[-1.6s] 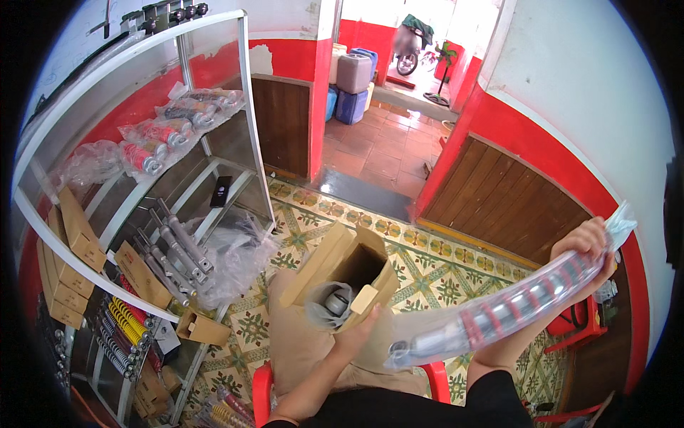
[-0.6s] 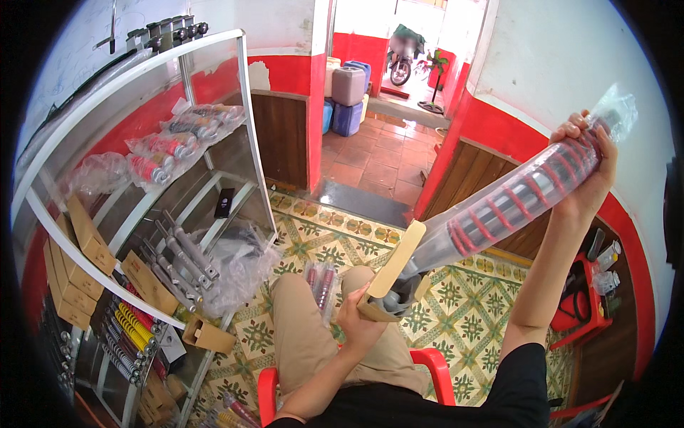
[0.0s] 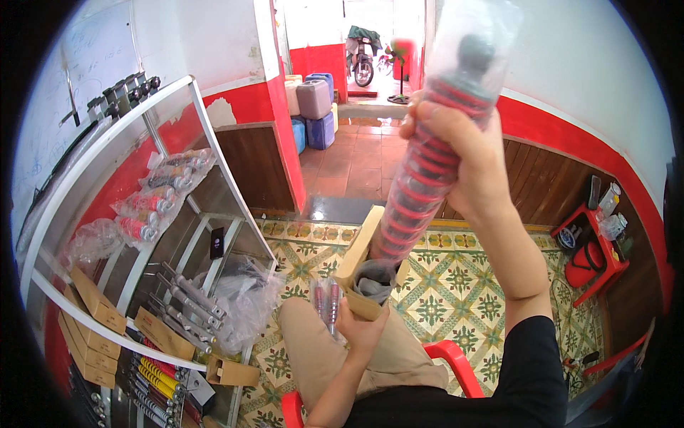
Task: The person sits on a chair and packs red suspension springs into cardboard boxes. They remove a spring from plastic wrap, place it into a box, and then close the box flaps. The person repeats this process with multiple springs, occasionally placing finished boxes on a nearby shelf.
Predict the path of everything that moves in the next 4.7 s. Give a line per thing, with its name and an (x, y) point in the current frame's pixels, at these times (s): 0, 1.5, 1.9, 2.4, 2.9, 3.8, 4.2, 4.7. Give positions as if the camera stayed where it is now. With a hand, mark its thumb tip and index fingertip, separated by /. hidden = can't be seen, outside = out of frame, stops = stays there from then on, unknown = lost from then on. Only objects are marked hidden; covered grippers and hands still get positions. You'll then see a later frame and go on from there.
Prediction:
long cardboard box: (369, 273) (371, 271) (371, 276) (399, 269) (415, 273) (391, 282) (392, 282) (386, 277)
red spring in plastic wrap: (433, 160) (405, 240) (392, 257) (419, 257) (443, 265) hidden hidden (418, 275)
spring in plastic wrap: (373, 284) (369, 287) (358, 283) (386, 274) (424, 278) (391, 290) (391, 291) (379, 287)
left hand: (385, 304)/(358, 291) (387, 315)/(366, 291) (382, 318)/(365, 295) (387, 315)/(375, 287) (409, 311)/(385, 276) (404, 313)/(381, 286) (405, 314)/(382, 288) (388, 311)/(358, 278)
right hand: (429, 111)/(418, 103) (388, 266)/(390, 241) (389, 281)/(392, 226) (413, 292)/(424, 233) (419, 255)/(427, 245) (417, 278)/(423, 269) (407, 251)/(414, 248) (417, 263)/(411, 255)

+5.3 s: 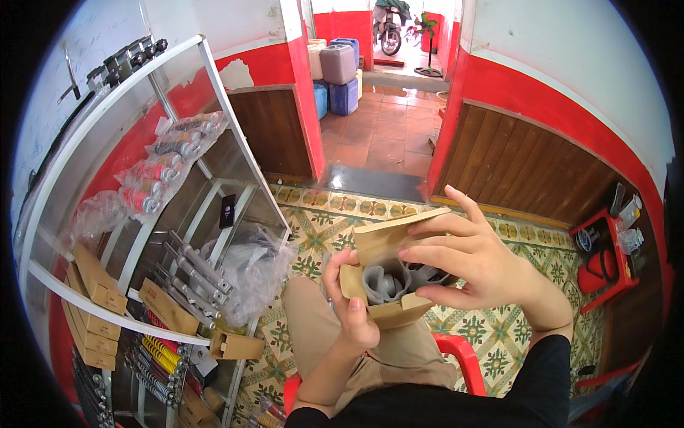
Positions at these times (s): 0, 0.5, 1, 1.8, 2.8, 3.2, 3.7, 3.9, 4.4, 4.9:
spring in plastic wrap: (385, 282) (389, 285) (394, 286) (399, 289) (389, 279) (389, 279) (388, 288) (388, 286) (382, 288) (379, 292)
left hand: (356, 298)/(336, 249) (365, 300)/(373, 281) (371, 301)/(385, 284) (401, 312)/(397, 286) (386, 291)/(374, 272) (389, 286)/(354, 242) (390, 288)/(365, 239) (389, 285)/(363, 240) (375, 281)/(360, 245) (376, 288)/(365, 249)
right hand: (421, 291)/(409, 258) (449, 272)/(432, 271) (447, 293)/(419, 289) (449, 295)/(419, 291) (409, 283)/(407, 272) (405, 276)/(393, 258) (407, 275)/(397, 278) (408, 280)/(401, 282) (410, 320)/(401, 302) (408, 339)/(397, 299)

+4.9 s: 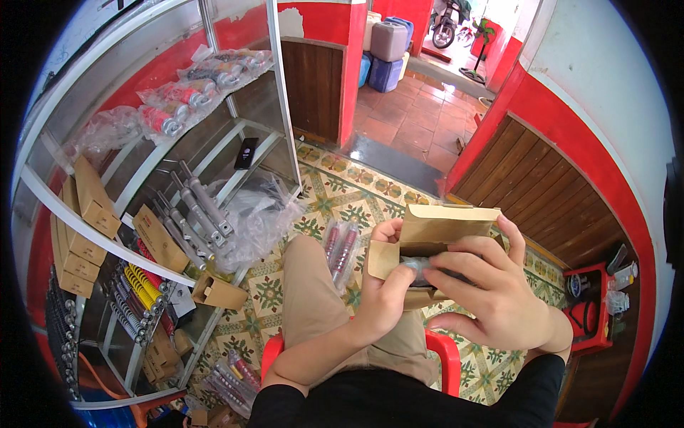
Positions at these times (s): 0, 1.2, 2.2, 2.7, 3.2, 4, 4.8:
long cardboard box: (430, 253) (453, 270) (485, 260) (486, 258) (474, 260) (472, 249) (472, 241)
red spring in plastic wrap: hidden (476, 275) (501, 265) (498, 268) (491, 257) (484, 259) (490, 255)
spring in plastic wrap: (415, 270) (438, 281) hidden hidden hidden hidden hidden
left hand: (410, 265)/(407, 222) (423, 306)/(419, 280) (472, 291)/(477, 277) (470, 288)/(477, 273) (462, 284)/(468, 269) (466, 292)/(478, 272) (468, 296)/(482, 272)
right hand: (433, 325)/(434, 280) (481, 296)/(511, 254) (516, 271)/(514, 259) (513, 263)/(523, 260) (514, 268)/(510, 255) (495, 291)/(488, 265) (495, 263)/(499, 258)

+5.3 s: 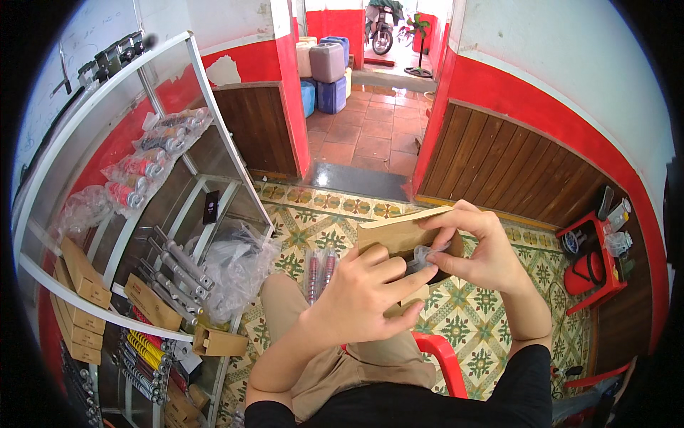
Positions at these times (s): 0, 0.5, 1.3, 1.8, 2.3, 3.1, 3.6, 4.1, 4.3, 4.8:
long cardboard box: (406, 253) (402, 252) (388, 249) (396, 252) (397, 252) (390, 249) (391, 253) (383, 256) (389, 255) (391, 254)
red spring in plastic wrap: (425, 259) (424, 263) (415, 265) (419, 268) (419, 270) (412, 264) (411, 265) (403, 266) (409, 266) (398, 271)
left hand: (415, 301)/(430, 272) (415, 300)/(426, 270) (399, 292)/(408, 272) (402, 298)/(413, 285) (406, 301)/(422, 285) (398, 295)/(399, 278) (400, 301)/(400, 287) (390, 296)/(397, 283) (392, 295)/(399, 282) (396, 294)/(408, 280)
right hand: (437, 255)/(428, 232) (444, 259)/(425, 237) (439, 306)/(421, 269) (455, 247)/(446, 217) (442, 266)/(434, 264) (430, 289)/(430, 274) (423, 289)/(420, 271) (430, 290)/(422, 266) (475, 242)/(478, 197) (424, 260)/(418, 203)

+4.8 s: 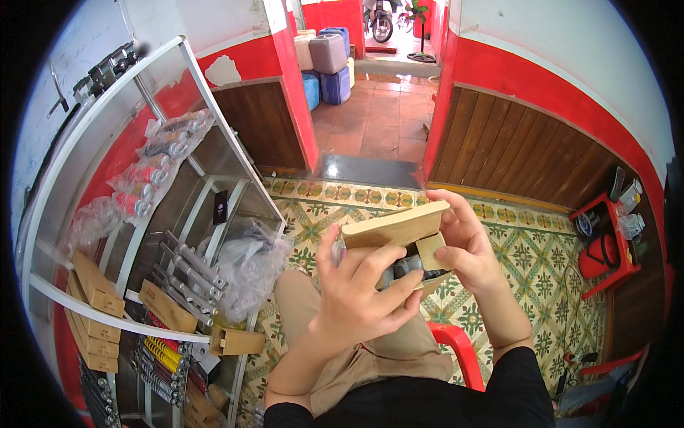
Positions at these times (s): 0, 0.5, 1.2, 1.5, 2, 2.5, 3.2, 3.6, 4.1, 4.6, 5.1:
long cardboard box: (402, 248) (388, 276) (381, 274) (383, 270) (378, 273) (363, 271) (385, 271) (331, 277) (195, 315) (135, 309) (122, 296)
left hand: (409, 289)/(420, 275) (403, 293)/(416, 293) (367, 308)/(347, 280) (363, 289)/(366, 275) (388, 292)/(362, 276) (397, 291)/(344, 243) (387, 310)/(358, 269) (355, 305)/(337, 274) (208, 312)/(216, 291) (130, 302)/(136, 282) (125, 300)/(131, 280)
right hand: (436, 254)/(428, 193) (448, 282)/(421, 252) (440, 274)/(418, 264) (436, 274)/(420, 265) (407, 287)/(413, 266) (402, 277)/(416, 261) (391, 314)/(396, 286) (377, 315)/(381, 287) (345, 361)/(276, 315) (220, 356)/(202, 329) (171, 323)/(163, 299)

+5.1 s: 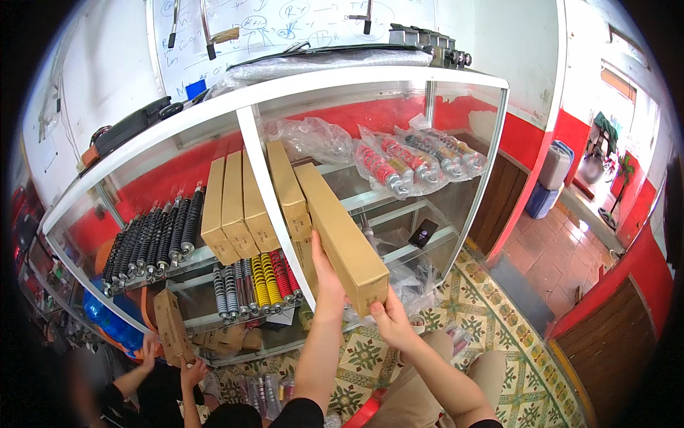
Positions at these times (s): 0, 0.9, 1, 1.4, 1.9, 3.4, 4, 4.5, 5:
long cardboard box: (342, 238) (311, 185) (311, 185) (318, 190) stops
long cardboard box: (329, 331) (329, 331) (329, 331) (329, 331) (329, 331) (423, 332) (472, 354) (474, 361) (469, 379)
left hand: (313, 232)/(339, 225) (397, 341)/(409, 333) (396, 340)/(408, 333) (388, 344)/(395, 342) (369, 355)/(380, 350) (414, 352)/(418, 361) (439, 384)/(429, 393) (469, 361)/(469, 350) (458, 375)/(448, 365)
right hand: (371, 303)/(369, 274) (323, 220)/(329, 199) (322, 220)/(329, 197) (347, 256)/(344, 241) (346, 344)/(342, 341) (465, 351)/(459, 345) (513, 390)/(509, 388) (504, 402)/(499, 401) (514, 391)/(513, 387)

